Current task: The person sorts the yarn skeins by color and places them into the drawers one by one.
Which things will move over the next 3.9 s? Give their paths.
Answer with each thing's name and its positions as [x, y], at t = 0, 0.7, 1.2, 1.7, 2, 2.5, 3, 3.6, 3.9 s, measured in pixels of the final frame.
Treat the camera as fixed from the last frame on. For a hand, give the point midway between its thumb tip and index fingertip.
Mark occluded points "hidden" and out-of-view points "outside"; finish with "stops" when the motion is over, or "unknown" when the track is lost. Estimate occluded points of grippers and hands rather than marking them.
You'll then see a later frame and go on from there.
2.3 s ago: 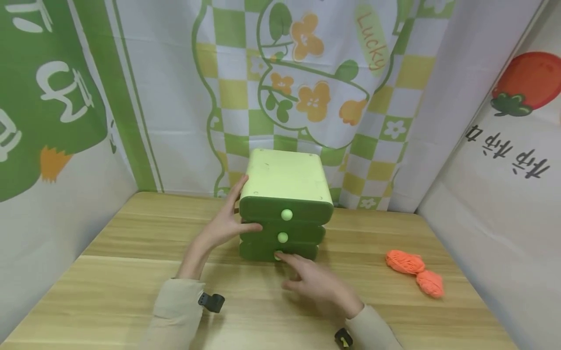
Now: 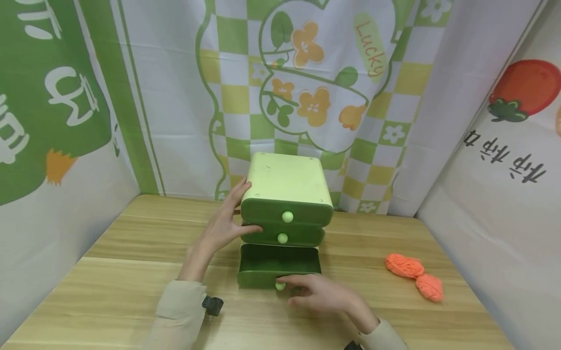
right hand: [275, 288] [275, 304] [277, 305] [290, 298] [305, 285] [331, 266] [346, 254] [364, 247] [371, 246]

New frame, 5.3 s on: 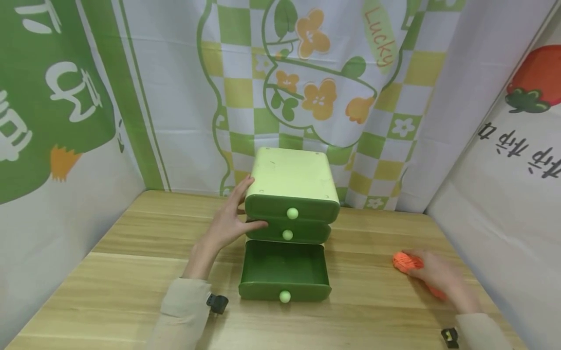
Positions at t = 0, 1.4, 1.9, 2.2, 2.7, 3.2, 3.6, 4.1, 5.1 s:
long orange yarn skein: [409, 262] [401, 254] [374, 248] [352, 251] [320, 254] [292, 261] [279, 263] [270, 275] [270, 275]
right hand: [394, 259] [389, 246] [362, 241] [342, 242] [312, 245] [283, 253] [271, 256] [270, 258] [316, 249]

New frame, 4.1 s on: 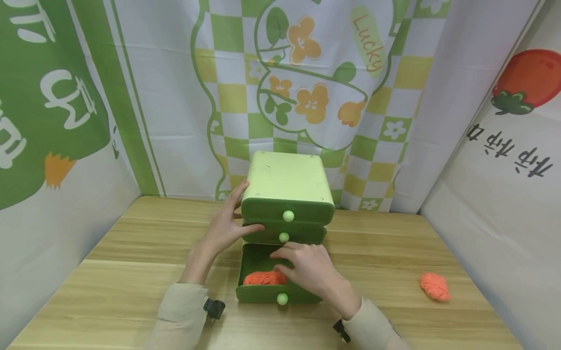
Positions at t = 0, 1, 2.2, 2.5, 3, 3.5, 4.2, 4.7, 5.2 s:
round orange yarn skein: [435, 287] [435, 287] [435, 287] [435, 287] [434, 286] [434, 286] [431, 286] [424, 281] [408, 273]
right hand: [266, 261] [311, 250] [410, 267] [418, 276] [423, 284] [421, 284] [423, 282] [416, 278] [402, 272]

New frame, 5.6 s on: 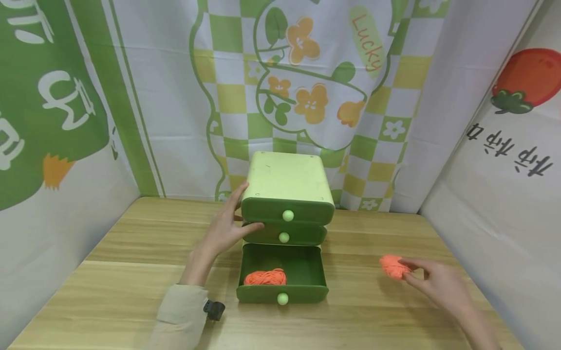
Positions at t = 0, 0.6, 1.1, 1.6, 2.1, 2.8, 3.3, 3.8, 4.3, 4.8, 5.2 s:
green plastic drawer with round knob: [282, 275] [282, 275] [282, 275] [282, 275] [282, 275] [282, 275] [282, 275] [282, 275] [283, 276] [281, 270] [281, 263]
round orange yarn skein: [395, 266] [371, 262] [347, 261] [323, 259] [305, 258] [298, 248] stops
right hand: [390, 267] [366, 261] [344, 261] [321, 258] [302, 257] [304, 261] [287, 284] [278, 305] [276, 305] [275, 292] [276, 280]

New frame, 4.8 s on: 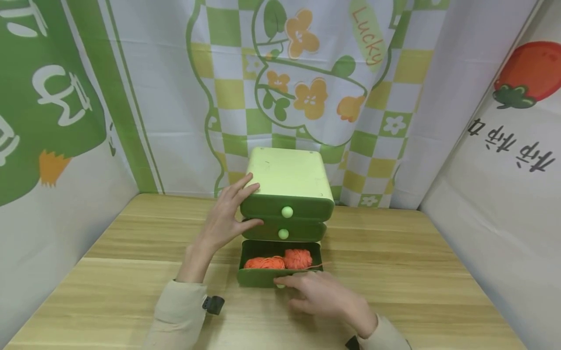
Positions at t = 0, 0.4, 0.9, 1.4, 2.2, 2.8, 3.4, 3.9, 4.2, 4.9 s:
green plastic drawer with round knob: [280, 266] [280, 260] [281, 255] stops
right hand: [274, 288] [275, 277] [284, 267] [318, 241] [312, 244] [305, 249] [312, 242] [317, 245] [310, 246] [304, 250]

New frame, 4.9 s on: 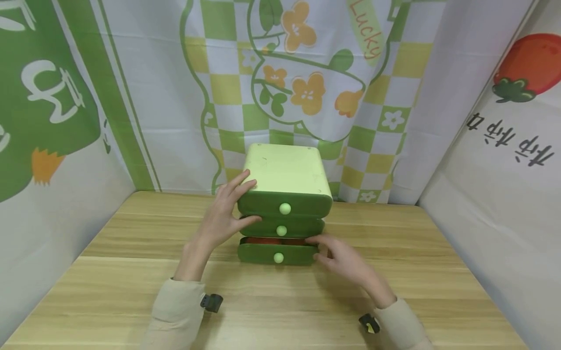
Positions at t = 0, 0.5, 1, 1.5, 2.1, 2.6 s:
right hand: [302, 247] [295, 252] [277, 270] [279, 267] [282, 261] [284, 261]

